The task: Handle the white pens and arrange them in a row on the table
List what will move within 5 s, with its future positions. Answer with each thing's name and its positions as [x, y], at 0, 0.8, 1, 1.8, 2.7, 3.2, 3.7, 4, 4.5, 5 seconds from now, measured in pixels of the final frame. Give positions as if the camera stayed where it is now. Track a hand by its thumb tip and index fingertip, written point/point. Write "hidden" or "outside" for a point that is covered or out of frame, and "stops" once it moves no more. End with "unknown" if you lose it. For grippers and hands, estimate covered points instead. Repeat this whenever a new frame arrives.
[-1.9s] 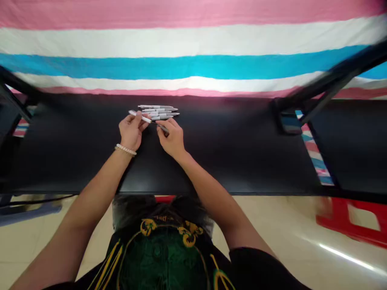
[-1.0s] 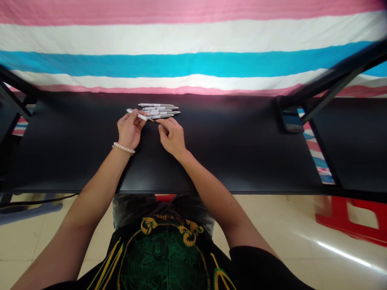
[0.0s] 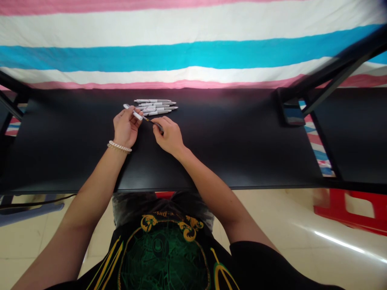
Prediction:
white pen with grey grip: [139, 117] [139, 119] [139, 119] [140, 119] [142, 117] [149, 118] [150, 118] [150, 117] [150, 117] [147, 116]
left hand: [134, 104]/[134, 109] [135, 103]/[135, 109] [135, 103]/[136, 109] [135, 103]/[136, 108] [134, 104]/[136, 107] [145, 109]/[146, 111] [146, 109]/[146, 111] [147, 109]/[146, 111] [147, 110]/[147, 111] [142, 107]/[141, 110]

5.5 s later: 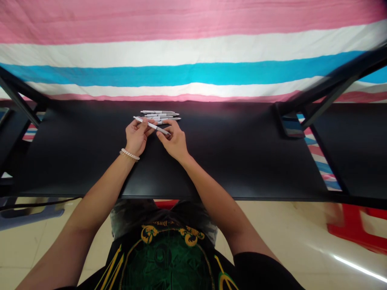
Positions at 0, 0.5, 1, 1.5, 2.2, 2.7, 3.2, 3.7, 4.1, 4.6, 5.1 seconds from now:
right hand: [158, 130]/[160, 129] [158, 130]/[160, 132] [159, 132]/[162, 136] [159, 132]/[163, 137] [157, 133]/[161, 137] [156, 134]/[160, 138] [155, 135]/[160, 139] stops

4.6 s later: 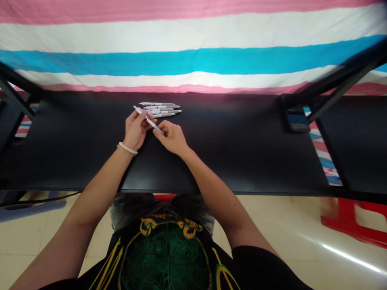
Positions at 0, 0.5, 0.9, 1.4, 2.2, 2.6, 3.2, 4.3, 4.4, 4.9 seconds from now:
white pen with grey grip: [149, 121] [149, 121] [148, 122] [150, 121] [156, 120] [157, 126] [163, 133] [190, 139] [188, 142] [161, 129]
left hand: [148, 109]/[146, 114] [149, 109]/[146, 113] [150, 109]/[148, 114] [149, 109]/[151, 113] [152, 115]/[149, 114] [158, 123]/[155, 121] [157, 123]/[157, 123] [153, 119]/[150, 102] [154, 117]/[150, 102] [141, 105]/[149, 110]
right hand: [154, 130]/[159, 133] [154, 131]/[159, 134] [154, 132]/[158, 135] [157, 128]/[160, 137] [166, 123]/[164, 120] [164, 128]/[162, 125] [170, 135]/[164, 131] [203, 148]/[198, 147] [202, 149]/[199, 148] [171, 137]/[171, 137]

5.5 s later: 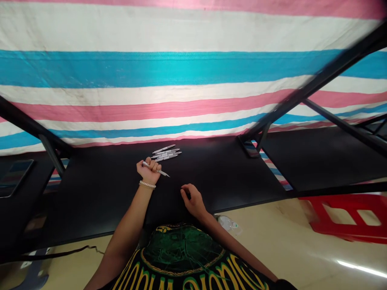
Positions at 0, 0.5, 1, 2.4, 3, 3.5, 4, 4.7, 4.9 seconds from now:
bunch of white pens: [166, 153] [166, 153] [166, 153] [163, 164] [161, 179] [165, 189] stops
left hand: [143, 158]/[147, 165] [140, 156]/[145, 165] [154, 161]/[155, 165] [133, 162]/[135, 163] [161, 184]/[159, 171] [166, 188]/[161, 172] [168, 188]/[161, 171] stops
right hand: [182, 190]/[181, 190] [183, 190]/[182, 193] [167, 176]/[163, 166] [164, 170]/[164, 158] [159, 192]/[158, 175] [166, 199]/[165, 186] [169, 198]/[167, 184] [168, 197]/[172, 191] [168, 196]/[172, 191]

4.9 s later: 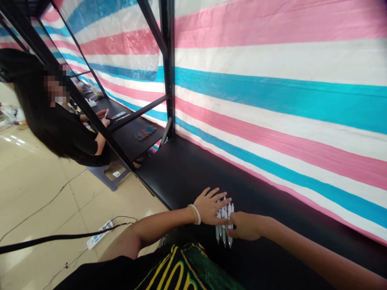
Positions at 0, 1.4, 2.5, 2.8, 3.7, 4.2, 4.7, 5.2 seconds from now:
bunch of white pens: [224, 222] [227, 222] [230, 222] stops
left hand: [232, 225]/[231, 198] [232, 221]/[235, 200] [231, 218]/[237, 204] [232, 218]/[237, 202] stops

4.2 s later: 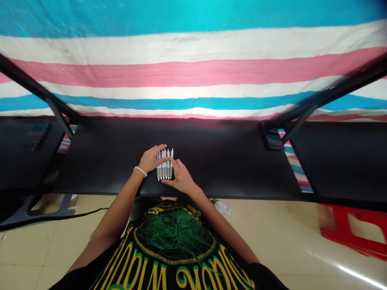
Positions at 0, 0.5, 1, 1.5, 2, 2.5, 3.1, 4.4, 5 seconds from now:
left hand: [168, 158]/[166, 145] [168, 158]/[166, 145] [167, 158]/[166, 145] [168, 158]/[166, 145] [169, 157]/[168, 144] [169, 156]/[168, 144] [168, 156]/[168, 144] [155, 143]/[159, 140] [162, 150]/[162, 146]
right hand: [163, 181]/[168, 157] [163, 181]/[169, 157] [165, 182]/[168, 158] [164, 181]/[167, 162] [164, 180]/[167, 163] [164, 179]/[165, 163] [164, 180]/[164, 165] [172, 170]/[171, 171] [179, 167]/[180, 163]

